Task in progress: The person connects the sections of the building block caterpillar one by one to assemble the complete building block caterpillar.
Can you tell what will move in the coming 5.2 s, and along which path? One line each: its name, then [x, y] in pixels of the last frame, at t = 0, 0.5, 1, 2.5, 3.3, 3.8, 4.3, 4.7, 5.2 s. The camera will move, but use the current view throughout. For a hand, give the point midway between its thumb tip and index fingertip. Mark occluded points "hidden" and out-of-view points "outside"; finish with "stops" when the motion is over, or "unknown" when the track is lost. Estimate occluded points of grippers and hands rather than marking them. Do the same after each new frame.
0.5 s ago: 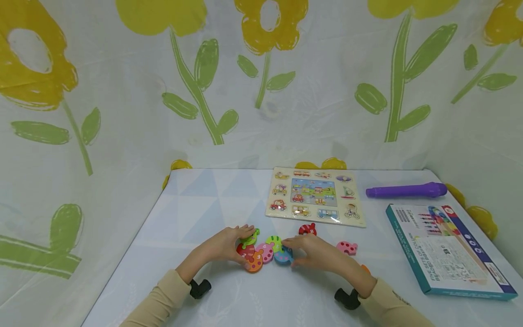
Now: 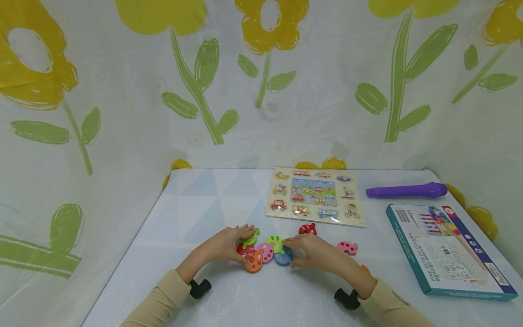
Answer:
yellow caterpillar block: hidden hidden [319, 251] [319, 251] [322, 253] [317, 257] stops
right hand: [284, 257] [287, 256] [295, 249] [309, 243] [315, 255] [307, 260] [303, 269] [314, 261] [317, 262]

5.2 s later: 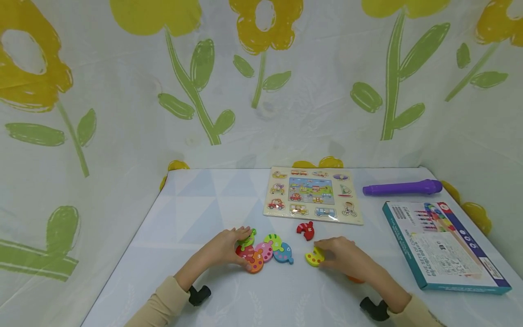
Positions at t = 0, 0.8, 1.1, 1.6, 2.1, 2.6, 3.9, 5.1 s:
yellow caterpillar block: [315, 258] [309, 261] [306, 261] [299, 263] [294, 264] stops
right hand: [315, 260] [307, 263] [303, 262] [296, 263] [291, 263] [289, 263] [300, 246] [303, 234]

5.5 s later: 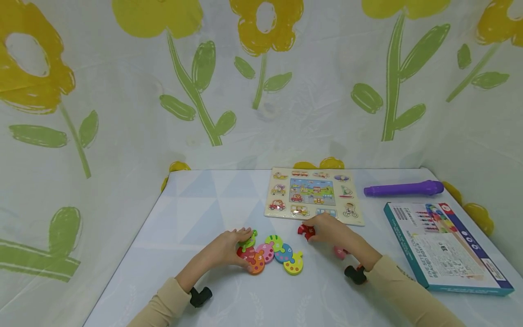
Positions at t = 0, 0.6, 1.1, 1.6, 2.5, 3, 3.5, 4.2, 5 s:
red striped caterpillar block: [307, 231] [308, 232] [308, 236] [308, 241] [304, 250] stops
right hand: [304, 235] [305, 237] [306, 241] [305, 246] [301, 254] [301, 255] [303, 255] [316, 255] [337, 255]

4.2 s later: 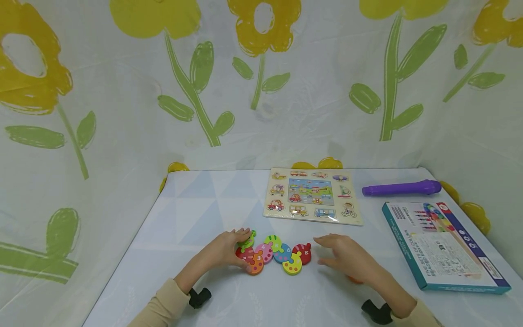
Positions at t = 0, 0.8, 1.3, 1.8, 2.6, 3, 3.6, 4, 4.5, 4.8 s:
pink dotted caterpillar block: [344, 247] [342, 248] [343, 248] [339, 250] [335, 254] [334, 253] [333, 245] stops
right hand: [315, 254] [336, 255] [347, 254] [343, 258] [333, 258] [326, 254] [323, 247] [330, 253] stops

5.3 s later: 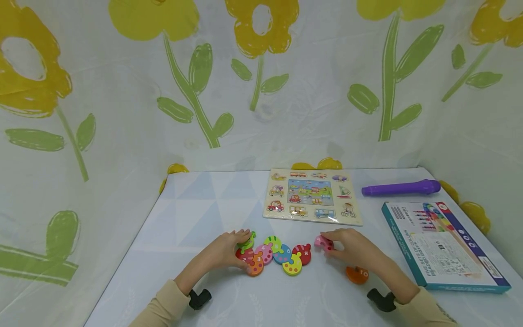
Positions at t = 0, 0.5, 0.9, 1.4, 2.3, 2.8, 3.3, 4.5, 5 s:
pink dotted caterpillar block: [324, 243] [315, 242] [312, 243] stops
right hand: [322, 248] [313, 247] [310, 247] [310, 249] [308, 248] [308, 249] [309, 248] [343, 265] [354, 276]

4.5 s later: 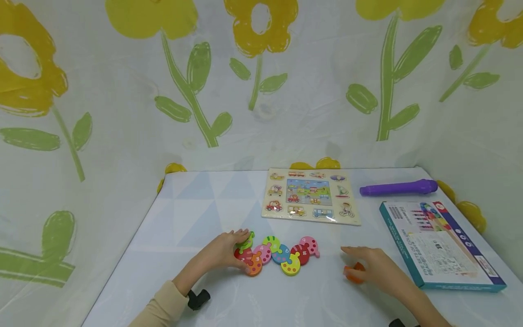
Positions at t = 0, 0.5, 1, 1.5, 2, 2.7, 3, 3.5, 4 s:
orange caterpillar tail block: [355, 273] [355, 274] [355, 274] [354, 273] [350, 270] [338, 266] [333, 265] [328, 262] [323, 260]
right hand: [341, 264] [352, 276] [355, 278] [354, 278] [350, 273] [338, 266] [333, 265] [327, 262] [324, 261]

